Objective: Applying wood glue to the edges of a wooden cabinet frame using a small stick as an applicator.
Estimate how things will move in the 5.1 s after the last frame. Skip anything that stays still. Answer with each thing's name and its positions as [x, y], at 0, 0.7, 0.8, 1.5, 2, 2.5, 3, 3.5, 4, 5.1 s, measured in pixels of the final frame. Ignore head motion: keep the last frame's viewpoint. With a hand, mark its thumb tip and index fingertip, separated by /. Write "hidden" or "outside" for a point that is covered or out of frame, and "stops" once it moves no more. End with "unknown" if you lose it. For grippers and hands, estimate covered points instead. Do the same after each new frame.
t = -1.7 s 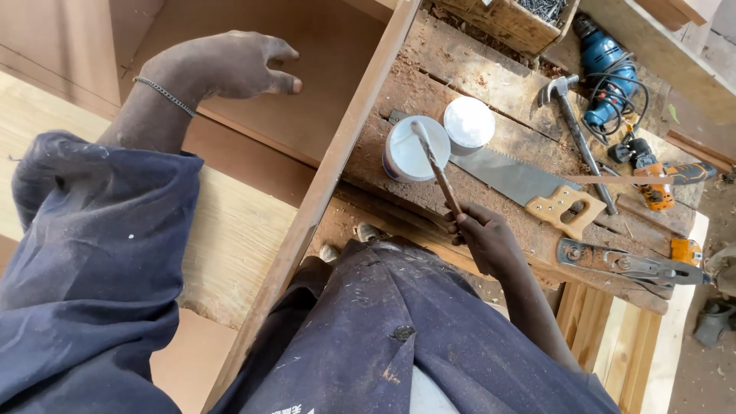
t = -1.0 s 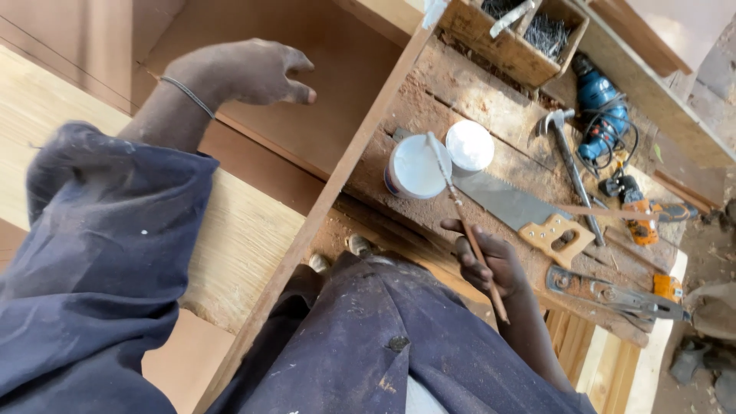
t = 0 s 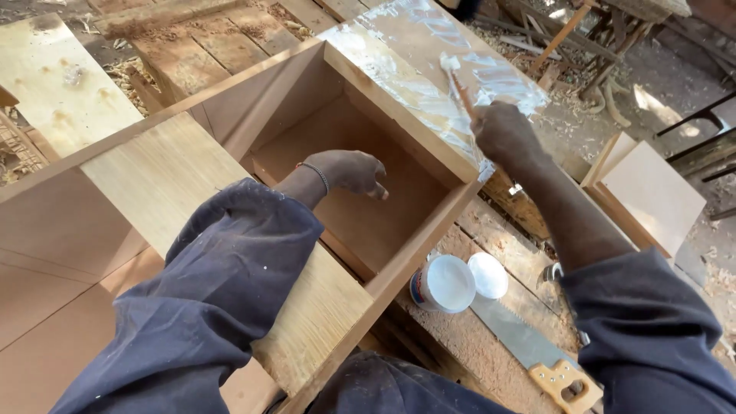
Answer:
thin wooden glue stick: [466, 101] [421, 80] [438, 71] [474, 92] [485, 122] [530, 133] [552, 156] [544, 183] [531, 190] [533, 210]
right hand: [476, 130]/[475, 131] [431, 92]/[432, 105] [438, 87]/[438, 94] [482, 109]/[476, 96] [513, 136]/[499, 118] [539, 150]/[528, 135] [566, 183]/[559, 168] [560, 201]/[547, 182] [548, 217]/[532, 193] [554, 238]/[549, 208]

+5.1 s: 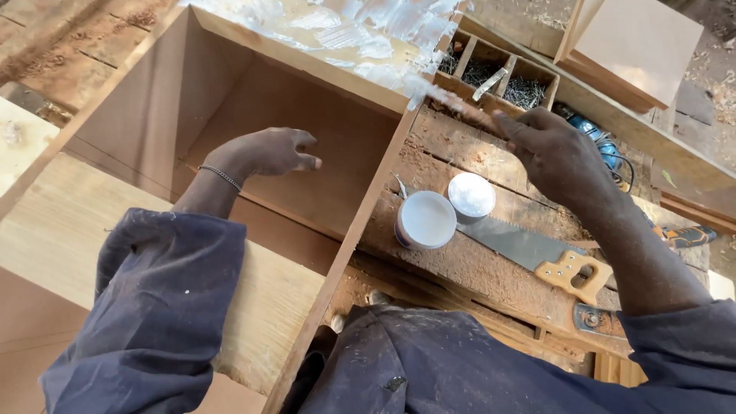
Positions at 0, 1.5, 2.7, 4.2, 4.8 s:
thin wooden glue stick: [483, 120] [525, 22] outside [454, 271] [482, 246]
left hand: [319, 164]/[312, 141] [316, 161]/[308, 137] [315, 160]/[308, 136] [331, 176]/[328, 150] [327, 175]/[321, 149]
right hand: [512, 144]/[499, 111] [547, 40]/[540, 26] [499, 6]/[484, 0] [465, 290]/[454, 274] [489, 246]/[461, 236]

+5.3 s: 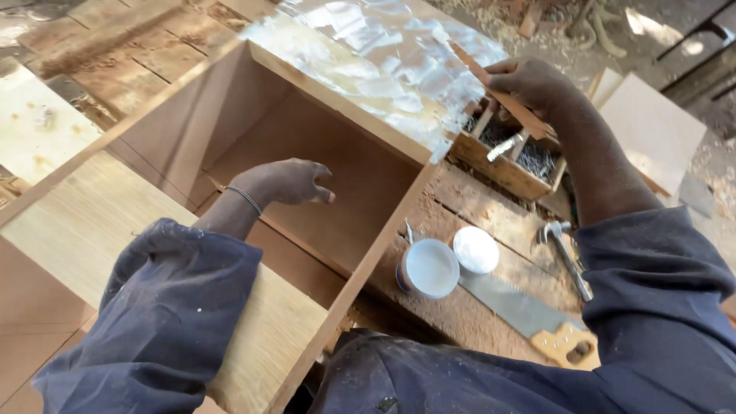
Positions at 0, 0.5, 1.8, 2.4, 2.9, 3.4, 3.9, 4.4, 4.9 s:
thin wooden glue stick: [492, 86] [463, 57] [395, 17] [397, 14] [467, 65] [422, 62] [394, 31] [335, 44] [312, 41]
right hand: [487, 83]/[481, 82] [460, 68]/[463, 77] [407, 22]/[409, 26] [411, 21]/[401, 10] [472, 82]/[470, 68] [437, 77]/[430, 61] [408, 50]/[396, 33] [355, 47]/[347, 36] [344, 53]/[330, 41]

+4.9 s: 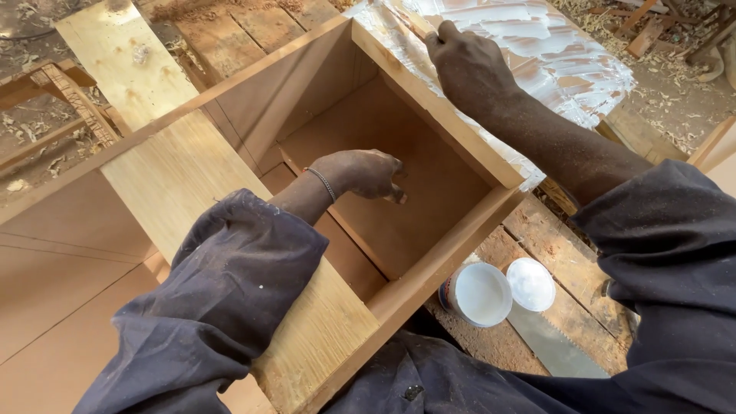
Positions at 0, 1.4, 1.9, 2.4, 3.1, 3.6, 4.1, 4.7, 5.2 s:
thin wooden glue stick: [419, 31] [671, 230] [544, 334] [505, 349] [496, 381] [500, 376] [542, 300] [532, 283] [497, 339]
right hand: [450, 50]/[438, 34] [711, 298]/[694, 271] [565, 352]/[559, 350] [512, 378]/[515, 356] [490, 390]/[494, 376] [500, 386]/[483, 370] [550, 297]/[526, 284] [542, 312]/[550, 289] [518, 372]/[519, 346]

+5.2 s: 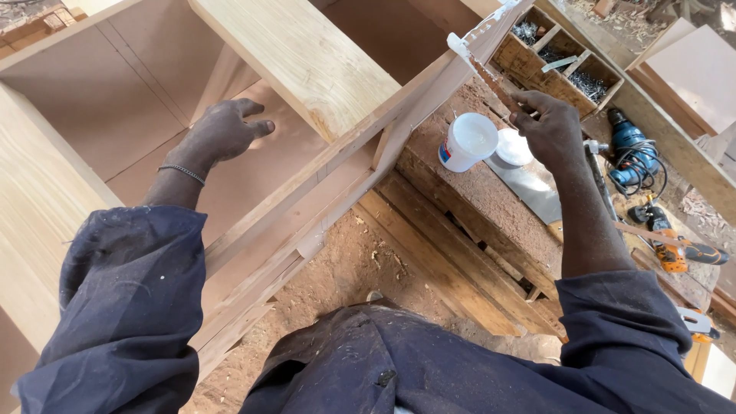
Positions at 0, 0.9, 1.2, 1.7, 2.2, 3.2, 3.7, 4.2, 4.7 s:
thin wooden glue stick: [497, 89] [456, 133] [444, 141] [406, 172] [430, 146] [536, 60] [563, 29] [563, 36] [583, 21]
left hand: [269, 122]/[259, 106] [279, 124]/[269, 107] [280, 125]/[271, 109] [281, 127]/[271, 111] [279, 127]/[270, 109] [272, 123]/[261, 114] [270, 125]/[258, 110] [261, 117]/[249, 108] [257, 122]/[244, 111]
right hand: [513, 111]/[513, 90] [481, 146]/[471, 127] [467, 162]/[460, 140] [429, 191]/[423, 170] [456, 164]/[449, 154] [550, 66]/[546, 64] [572, 36]/[569, 33] [573, 50]/[572, 36] [589, 32]/[589, 18]

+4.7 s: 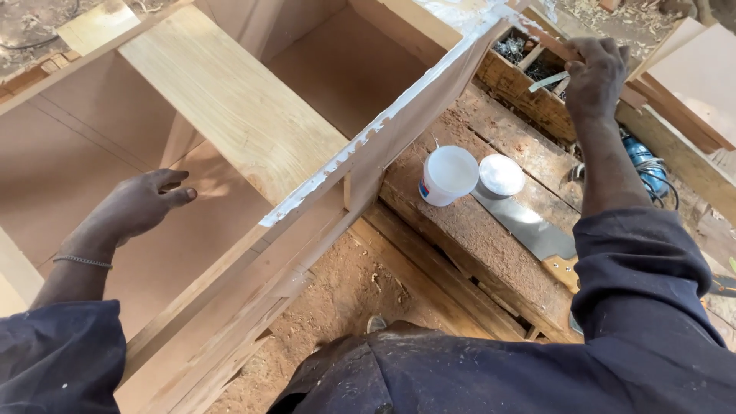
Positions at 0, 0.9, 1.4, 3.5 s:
thin wooden glue stick: [561, 49] [580, 29] [623, 29] [447, 267]
right hand: [569, 60]/[567, 47] [601, 42]/[585, 33] [628, 25]/[619, 22] [446, 266]/[441, 255]

